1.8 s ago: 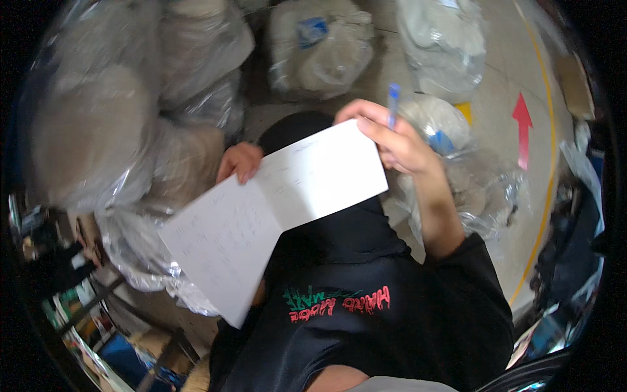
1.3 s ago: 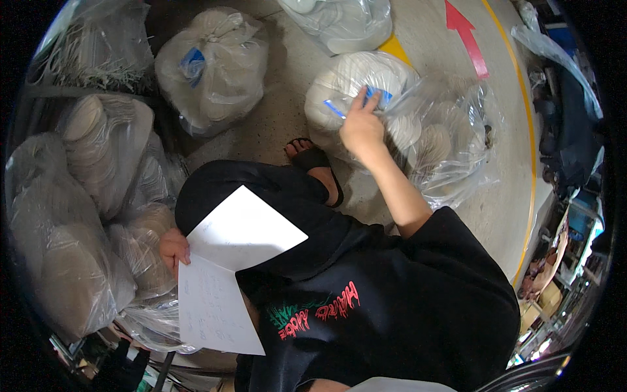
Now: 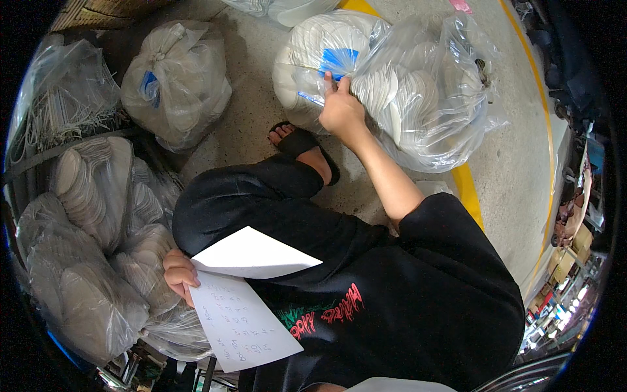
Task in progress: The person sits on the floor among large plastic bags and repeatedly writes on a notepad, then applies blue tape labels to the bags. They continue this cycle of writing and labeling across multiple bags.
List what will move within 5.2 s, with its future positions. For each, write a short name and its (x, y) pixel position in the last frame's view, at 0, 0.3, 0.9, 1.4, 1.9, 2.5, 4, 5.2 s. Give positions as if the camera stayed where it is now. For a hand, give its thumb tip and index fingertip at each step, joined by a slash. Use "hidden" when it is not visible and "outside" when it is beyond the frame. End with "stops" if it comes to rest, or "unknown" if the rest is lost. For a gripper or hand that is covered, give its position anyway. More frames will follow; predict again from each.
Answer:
folded white paper with handwritten notes: (240, 284) (240, 284) (237, 283) (234, 284) (232, 285) (228, 284) (225, 283) (213, 258)
blue ballpoint pen: (312, 100) (311, 99) (326, 48) (328, 59) (330, 50) (304, 47) (286, 74) (308, 57)
small round bag of white insoles with blue label: (325, 65) (325, 65) (321, 69) (322, 70) (321, 72) (322, 75) (321, 81) (318, 65)
left hand: (185, 283)/(182, 274) (182, 280)/(180, 272) (180, 277)/(178, 270) (180, 275)/(179, 270) (180, 275)/(180, 271) (177, 273)/(177, 270) (173, 268)/(175, 269) (175, 253)/(183, 253)
right hand: (331, 109)/(332, 75) (330, 106)/(332, 71) (342, 60)/(344, 44) (339, 64)/(334, 54) (340, 59)/(331, 49) (312, 51)/(318, 42) (312, 67)/(321, 70) (323, 65)/(331, 66)

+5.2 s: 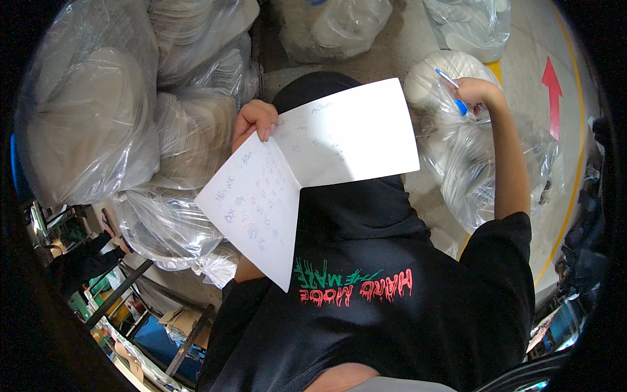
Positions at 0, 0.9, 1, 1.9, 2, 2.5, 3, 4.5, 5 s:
folded white paper with handwritten notes: (292, 167) (270, 168) (270, 166) (257, 154) (260, 152) (266, 146) (265, 147) (266, 152) (313, 156)
blue ballpoint pen: (448, 79) (443, 90) (460, 123) (503, 187) (500, 199) (485, 213) (491, 220) (490, 222) (514, 169)
large loose clear bag of white insoles with blue label: (490, 171) (490, 171) (490, 171) (500, 172) (502, 175) (498, 173) (499, 178) (491, 168) (508, 171)
left hand: (254, 133)/(259, 140) (247, 123)/(249, 130) (245, 123)/(247, 130) (254, 112)/(254, 119) (257, 109)/(256, 117) (261, 103)/(260, 111) (267, 103)/(264, 109) (267, 101)/(264, 108) (276, 118)/(278, 124)
right hand: (454, 94)/(456, 99) (459, 109)/(453, 106) (475, 137)/(467, 123) (496, 192)/(509, 201) (494, 202)/(511, 206) (487, 215)/(497, 225) (497, 224)/(513, 227) (496, 224)/(500, 230) (504, 159)/(507, 148)

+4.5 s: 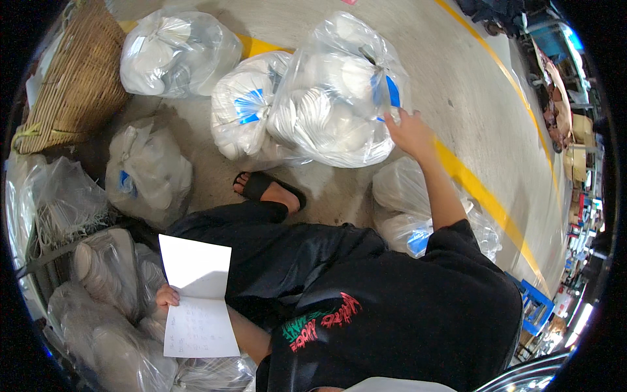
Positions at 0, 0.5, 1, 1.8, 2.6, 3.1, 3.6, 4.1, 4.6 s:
folded white paper with handwritten notes: (199, 298) (204, 281) (192, 277) (204, 320) (207, 323) (200, 316) (196, 311) (219, 350) (216, 330)
blue ballpoint pen: (383, 120) (283, 111) (178, 173) (146, 175) (145, 143) (385, 56) outside (71, 350) (113, 330)
knotted bag of beige insoles with blue label: (149, 171) (149, 171) (149, 171) (142, 172) (133, 156) (134, 161) stops
large bag of tan insoles with big blue label: (106, 343) (106, 343) (106, 343) (106, 343) (106, 343) (106, 343) (106, 343) (124, 367) (128, 346)
left hand: (168, 280)/(173, 282) (173, 287)/(180, 285) (170, 292)/(179, 285) (186, 340)/(191, 341) (185, 344)/(190, 345) (174, 336)/(177, 336) (173, 325)/(173, 326) (211, 379)/(204, 380) (196, 365)/(188, 362)
right hand: (385, 116)/(401, 108) (268, 124)/(267, 109) (178, 181)/(174, 177) (160, 182)/(136, 171) (153, 137)/(143, 132) (373, 58)/(379, 58) outside (84, 361)/(66, 339) (115, 347)/(116, 328)

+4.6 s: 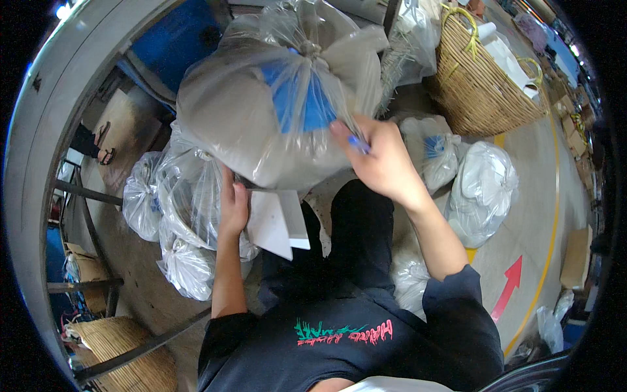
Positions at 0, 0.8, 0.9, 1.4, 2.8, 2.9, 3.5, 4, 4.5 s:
folded white paper with handwritten notes: (276, 221) (340, 241) (341, 241) (339, 243) (352, 235) (351, 232) stops
blue ballpoint pen: (359, 144) (392, 228) (369, 240) (378, 214) (388, 196) (390, 193) (392, 191) (365, 230) (375, 236)
large bag of tan insoles with big blue label: (279, 103) (392, 213) (387, 206) (379, 208) (384, 205) stops
left hand: (233, 181)/(226, 161) (349, 201)/(353, 186) (354, 207)/(364, 189) (348, 221)/(361, 202) (349, 212)/(357, 204) (347, 207)/(353, 201) (348, 208)/(358, 203) (339, 212)/(348, 209) (338, 215)/(352, 213)
right hand: (334, 129)/(352, 143) (383, 220)/(389, 235) (367, 236)/(370, 241) (379, 221)/(384, 207) (388, 196)/(395, 188) (390, 193)/(396, 186) (390, 191)/(398, 184) (378, 229)/(364, 211) (387, 233)/(370, 216)

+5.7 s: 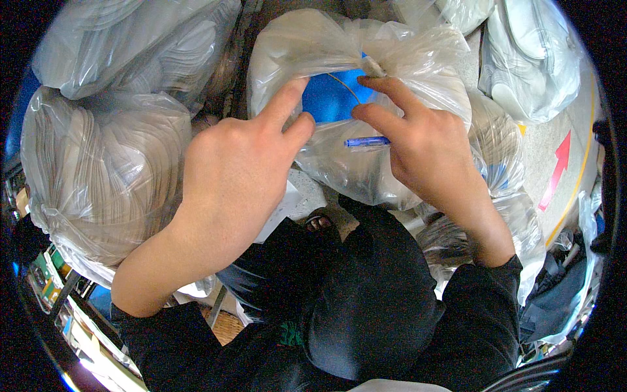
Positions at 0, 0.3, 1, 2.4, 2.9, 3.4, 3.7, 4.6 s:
folded white paper with handwritten notes: (292, 204) (291, 204) (292, 211) (282, 229) (272, 228) (281, 229) (293, 285) (299, 286)
blue ballpoint pen: (367, 142) (366, 141) (358, 165) (381, 165) (468, 168) (510, 380) (371, 388) (333, 373)
large bag of tan insoles with big blue label: (358, 100) (356, 100) (357, 105) (362, 109) (344, 126) stops
left hand: (266, 150)/(288, 128) (265, 151)/(288, 127) (280, 154)/(293, 137) (288, 160)/(304, 140) (219, 127)/(280, 80) (139, 176)/(167, 145) (173, 228)/(194, 199) (193, 243)/(201, 215)
right hand: (400, 133)/(364, 112) (397, 133)/(367, 111) (376, 156)/(360, 135) (408, 162)/(362, 126) (464, 157)/(435, 111) unknown

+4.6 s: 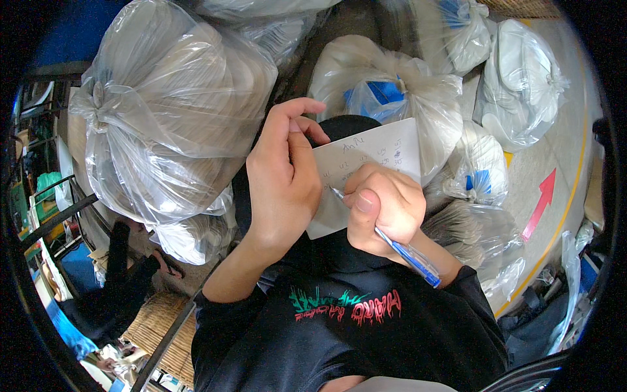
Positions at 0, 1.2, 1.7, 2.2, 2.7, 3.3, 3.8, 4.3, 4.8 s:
folded white paper with handwritten notes: (362, 169) (302, 184) (294, 191) (305, 198) (309, 196) (227, 198) (152, 114) (156, 118) (157, 121)
blue ballpoint pen: (388, 237) (360, 140) (509, 133) (418, 217) (419, 217) (519, 144) (397, 90) (461, 135) outside
large bag of tan insoles with big blue label: (384, 98) (384, 98) (384, 98) (384, 98) (384, 98) (384, 98) (382, 95) (403, 102) (366, 76)
clear bag of stacked tan insoles: (265, 8) (265, 8) (265, 8) (265, 8) (265, 8) (265, 8) (265, 8) (265, 8) outside
left hand: (294, 127)/(313, 106) (215, 146)/(243, 161) (227, 126)/(239, 171) (255, 127)/(261, 175) (251, 134)/(259, 181) (138, 159)/(170, 192) (108, 131)/(113, 130) (110, 137)/(113, 135) (110, 139)/(118, 139)
right hand: (356, 190)/(358, 198) (387, 152)/(352, 120) (492, 90)/(463, 94) (391, 163)/(382, 180) (386, 162)/(389, 186) (494, 99)/(481, 94) (403, 97)/(414, 89) (460, 137)/(467, 135) outside

